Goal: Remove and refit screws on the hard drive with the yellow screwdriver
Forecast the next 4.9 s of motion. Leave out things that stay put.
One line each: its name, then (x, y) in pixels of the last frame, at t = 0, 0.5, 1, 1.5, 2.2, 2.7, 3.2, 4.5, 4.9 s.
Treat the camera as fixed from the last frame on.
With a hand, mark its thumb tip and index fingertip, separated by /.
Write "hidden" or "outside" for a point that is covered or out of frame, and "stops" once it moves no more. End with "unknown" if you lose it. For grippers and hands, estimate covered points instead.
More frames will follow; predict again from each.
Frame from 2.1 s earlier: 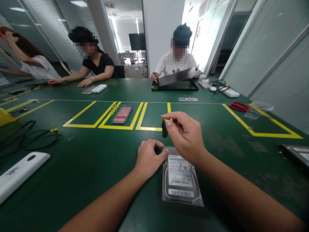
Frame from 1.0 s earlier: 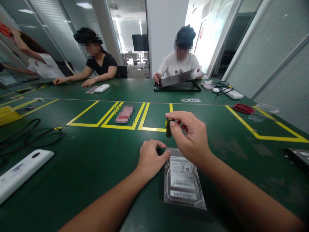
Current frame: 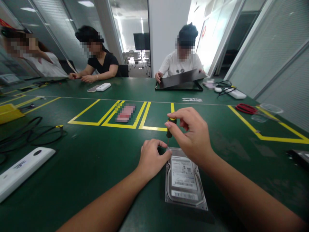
right hand: (169, 123)/(168, 117) (171, 122)/(171, 119) (172, 123)/(169, 119) (173, 122)/(169, 118) (169, 123)/(171, 120) (170, 123)/(170, 118) (173, 121)/(168, 117) (170, 124)/(172, 112) (166, 130)/(168, 128)

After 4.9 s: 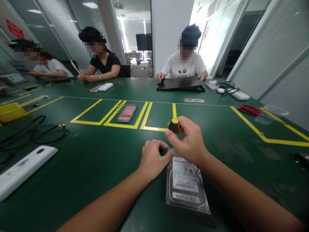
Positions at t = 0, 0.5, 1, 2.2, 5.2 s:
yellow and black screwdriver: (173, 130) (178, 125) hidden (212, 159) (213, 160)
left hand: (171, 151)/(166, 149) (169, 152)/(166, 147) (172, 155)/(169, 146) (188, 171)/(188, 156) (190, 170)/(184, 150)
right hand: (167, 131)/(170, 129) (171, 127)/(172, 130) (211, 115)/(204, 111) (219, 169)/(202, 157) (268, 140)/(265, 145)

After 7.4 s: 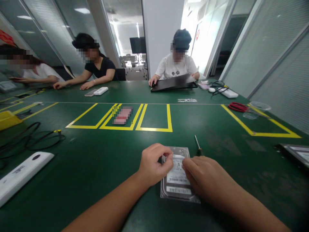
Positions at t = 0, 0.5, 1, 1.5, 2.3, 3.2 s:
small silver screw: hidden hidden (181, 151) hidden hidden (188, 151)
left hand: (169, 157)/(172, 157) (172, 155)/(175, 156) (178, 151)/(180, 152) (188, 146)/(188, 148) (186, 147)/(188, 149) (170, 140)/(167, 138)

